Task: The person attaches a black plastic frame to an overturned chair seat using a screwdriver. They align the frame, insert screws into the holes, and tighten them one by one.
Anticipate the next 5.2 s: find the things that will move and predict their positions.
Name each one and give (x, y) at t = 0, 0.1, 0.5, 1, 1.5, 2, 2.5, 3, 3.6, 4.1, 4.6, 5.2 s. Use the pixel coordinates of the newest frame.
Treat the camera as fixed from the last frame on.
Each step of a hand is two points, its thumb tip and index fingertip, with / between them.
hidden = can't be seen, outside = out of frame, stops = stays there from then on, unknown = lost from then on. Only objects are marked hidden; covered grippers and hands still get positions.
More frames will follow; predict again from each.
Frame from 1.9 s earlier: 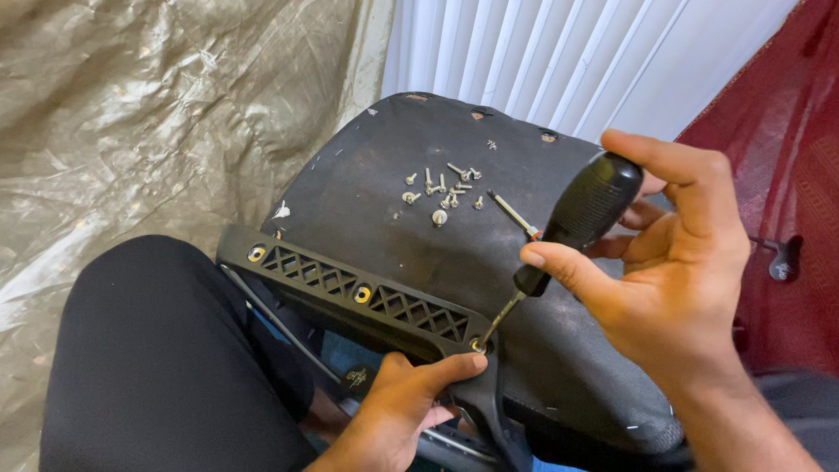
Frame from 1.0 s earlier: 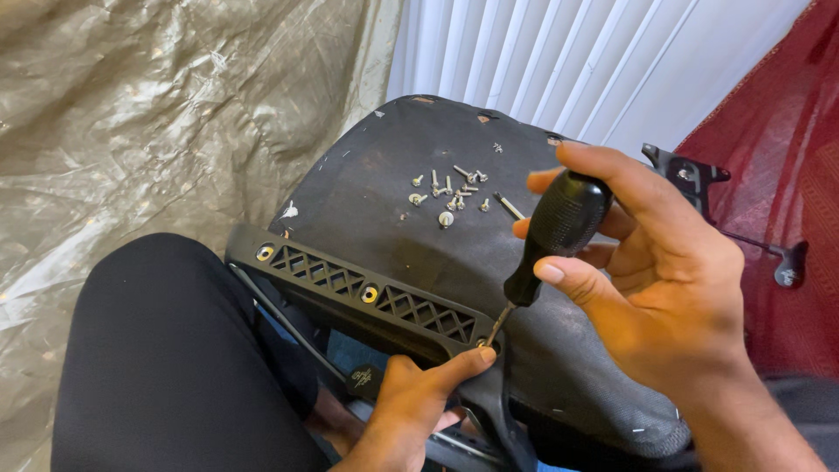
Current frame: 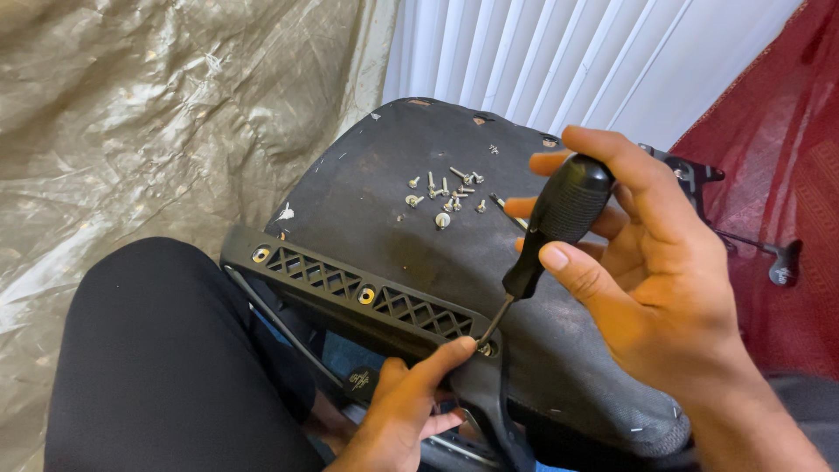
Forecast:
black-handled screwdriver: (541, 248) (534, 255) (532, 260) (544, 249) (540, 269) (560, 259) (555, 267) (566, 256) (540, 259) (556, 255) (560, 254) (570, 254)
left hand: (461, 344)/(436, 354) (468, 349)/(434, 358) (469, 344)/(451, 351) (469, 346)/(454, 356) (472, 355)/(463, 352) (476, 347)/(464, 360) (477, 344)/(455, 353) (471, 347)/(463, 357) (463, 331)/(440, 346) (463, 339)/(452, 353) (467, 336)/(447, 351) (469, 343)/(446, 356)
right hand: (547, 257)/(577, 143) (539, 262)/(568, 148) (526, 265)/(573, 165) (564, 232)/(593, 147) (550, 267)/(570, 180) (566, 230)/(595, 150) (550, 257)/(575, 174) (545, 236)/(599, 162) (552, 245)/(574, 155) (531, 233)/(586, 148) (557, 254)/(579, 147) (548, 239)/(606, 144)

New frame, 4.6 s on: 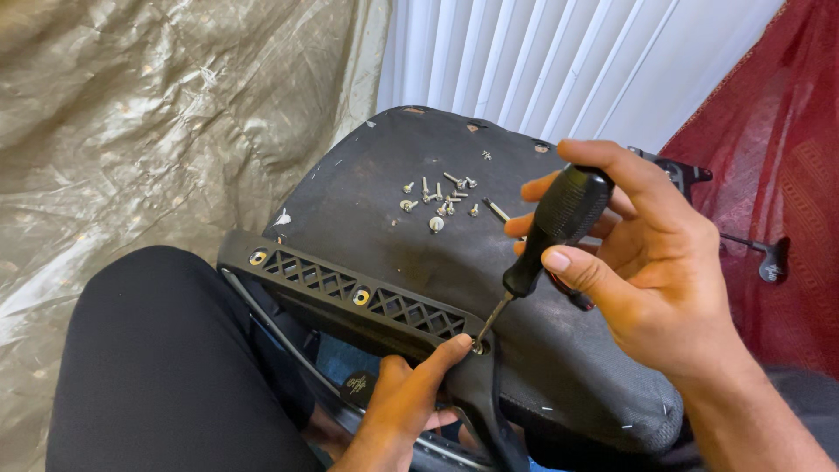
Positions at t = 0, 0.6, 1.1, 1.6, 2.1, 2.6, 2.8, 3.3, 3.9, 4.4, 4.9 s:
black-handled screwdriver: (539, 250) (546, 250) (575, 234) (596, 247) (531, 242) (463, 212) stops
black plastic armrest frame: (359, 313) (362, 312) (366, 312) (359, 318) (363, 317) (375, 324) stops
black chair seat: (465, 264) (465, 264) (465, 264) (465, 264) (426, 261) (402, 243) (401, 237) (395, 245) stops
left hand: (462, 337)/(444, 354) (464, 344)/(443, 359) (455, 336)/(434, 356) (327, 296)/(348, 295) (334, 301)/(356, 306) (351, 310)/(360, 313) (352, 309)/(368, 317) (353, 309)/(373, 317) (355, 312)/(376, 323) (363, 331)/(348, 301) (367, 342)/(362, 310)
right hand: (545, 254)/(563, 150) (536, 239)/(588, 146) (571, 201)/(620, 123) (624, 244)/(672, 258) (583, 260)/(616, 258) (570, 245)/(607, 227) (465, 304)/(481, 244) (386, 336)/(409, 279) (381, 351)/(404, 279) (379, 342)/(401, 279) (380, 346)/(400, 288)

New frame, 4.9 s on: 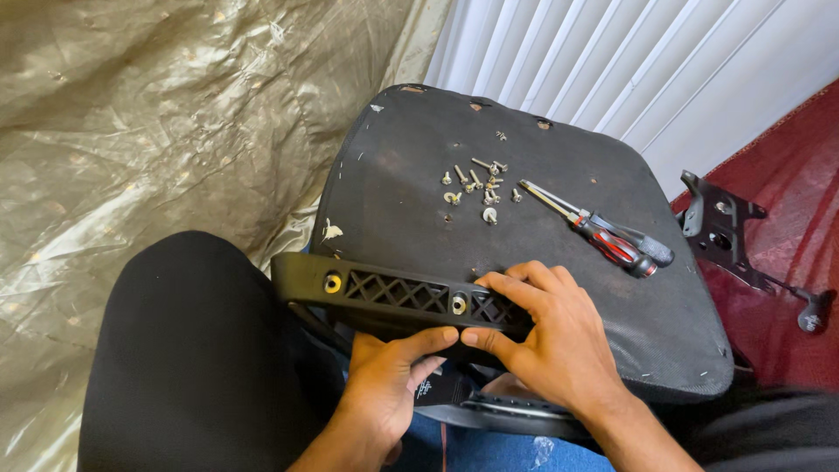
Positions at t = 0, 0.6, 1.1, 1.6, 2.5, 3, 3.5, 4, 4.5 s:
black plastic armrest frame: (455, 321) (454, 321) (456, 338) (460, 324) (461, 320) (460, 322) (457, 323) (472, 329) (475, 334)
left hand: (447, 334)/(428, 303) (444, 331)/(420, 299) (445, 354)/(434, 314) (453, 332)/(419, 303) (454, 328)/(424, 310) (454, 334)/(430, 312) (451, 333)/(414, 304) (365, 288)/(388, 292) (382, 293)/(395, 299)
right hand: (468, 339)/(484, 285) (467, 336)/(480, 280) (474, 360)/(479, 300) (469, 340)/(487, 282) (474, 332)/(487, 274) (471, 336)/(484, 277) (470, 339)/(484, 278) (480, 342)/(502, 289) (485, 345)/(506, 291)

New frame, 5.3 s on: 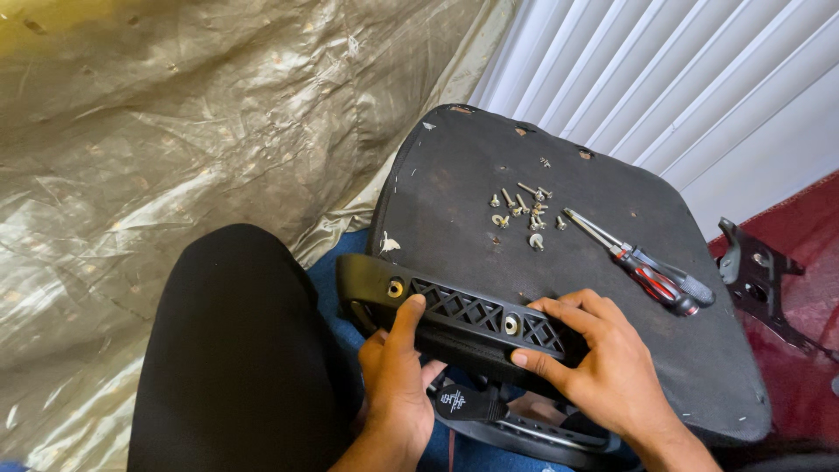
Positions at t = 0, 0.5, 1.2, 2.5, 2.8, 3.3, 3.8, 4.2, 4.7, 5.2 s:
black-handled screwdriver: (644, 257) (644, 257) (644, 257) (644, 257) (644, 235) (641, 230) (779, 226) (834, 248) (810, 263) (826, 272)
black plastic armrest frame: (503, 342) (506, 341) (501, 335) (480, 322) (476, 316) (486, 311) (476, 321) stops
left hand: (414, 300)/(421, 316) (422, 290)/(427, 305) (457, 307)/(445, 315) (521, 325)/(476, 316) (514, 327)/(493, 328) (592, 377)/(592, 342) (558, 379)/(604, 329) (558, 378)/(596, 336) (560, 377)/(598, 331) (562, 375)/(603, 327)
right hand: (513, 358)/(536, 302) (516, 351)/(543, 300) (513, 343)/(535, 297) (676, 275)/(697, 247) (678, 264)/(670, 250) (673, 267)/(666, 242) outside outside outside/(806, 203) outside/(819, 205)

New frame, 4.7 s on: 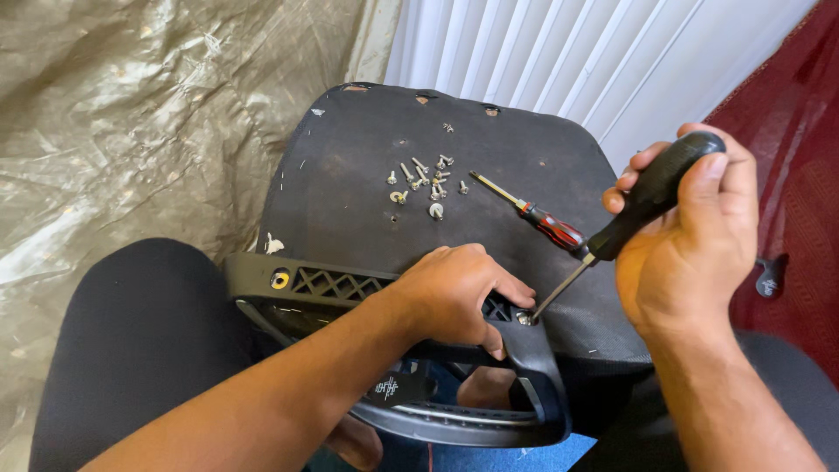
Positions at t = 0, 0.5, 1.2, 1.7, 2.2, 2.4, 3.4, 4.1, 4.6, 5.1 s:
black-handled screwdriver: (625, 222) (622, 229) (620, 242) (613, 239) (625, 237) (622, 243) (608, 243) stops
left hand: (494, 357)/(526, 303) (495, 355)/(531, 299) (529, 319)/(536, 305) (527, 319)/(533, 313) (516, 311)/(535, 311) (530, 331)/(532, 313) (523, 314)/(536, 311) (524, 330)/(536, 319) (525, 324)/(535, 322) (523, 313)/(535, 314)
right hand: (718, 160)/(687, 145) (721, 168)/(696, 146) (641, 179)/(693, 132) (613, 199)/(673, 126) (663, 205)/(688, 120) (636, 205)/(679, 126) (629, 215)/(663, 114) (611, 220)/(655, 126) (621, 216)/(651, 126) (603, 215)/(640, 124)

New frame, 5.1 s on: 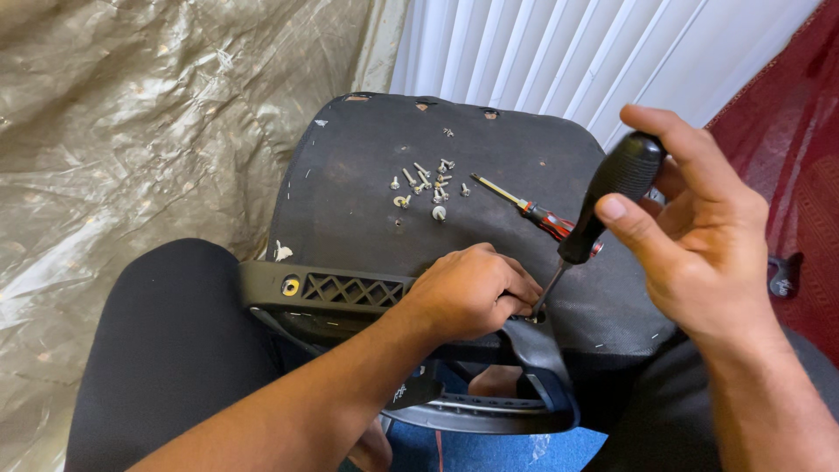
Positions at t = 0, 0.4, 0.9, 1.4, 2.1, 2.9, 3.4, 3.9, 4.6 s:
black-handled screwdriver: (589, 227) (602, 224) (596, 223) (599, 222) (601, 228) (598, 227) (597, 236) (604, 228) (613, 230)
left hand: (522, 306)/(534, 307) (521, 312)/(535, 310) (533, 322)/(532, 307) (527, 321)/(535, 309) (516, 374)/(552, 269) (529, 311)/(545, 305) (527, 321)/(534, 311) (527, 321)/(529, 308) (521, 312)/(536, 307)
right hand: (594, 206)/(627, 117) (592, 201)/(641, 118) (610, 213)/(651, 116) (614, 209)/(651, 114) (593, 210)/(635, 121) (627, 205)/(638, 119) (594, 218)/(624, 144) (605, 206)/(631, 136) (616, 200)/(649, 132)

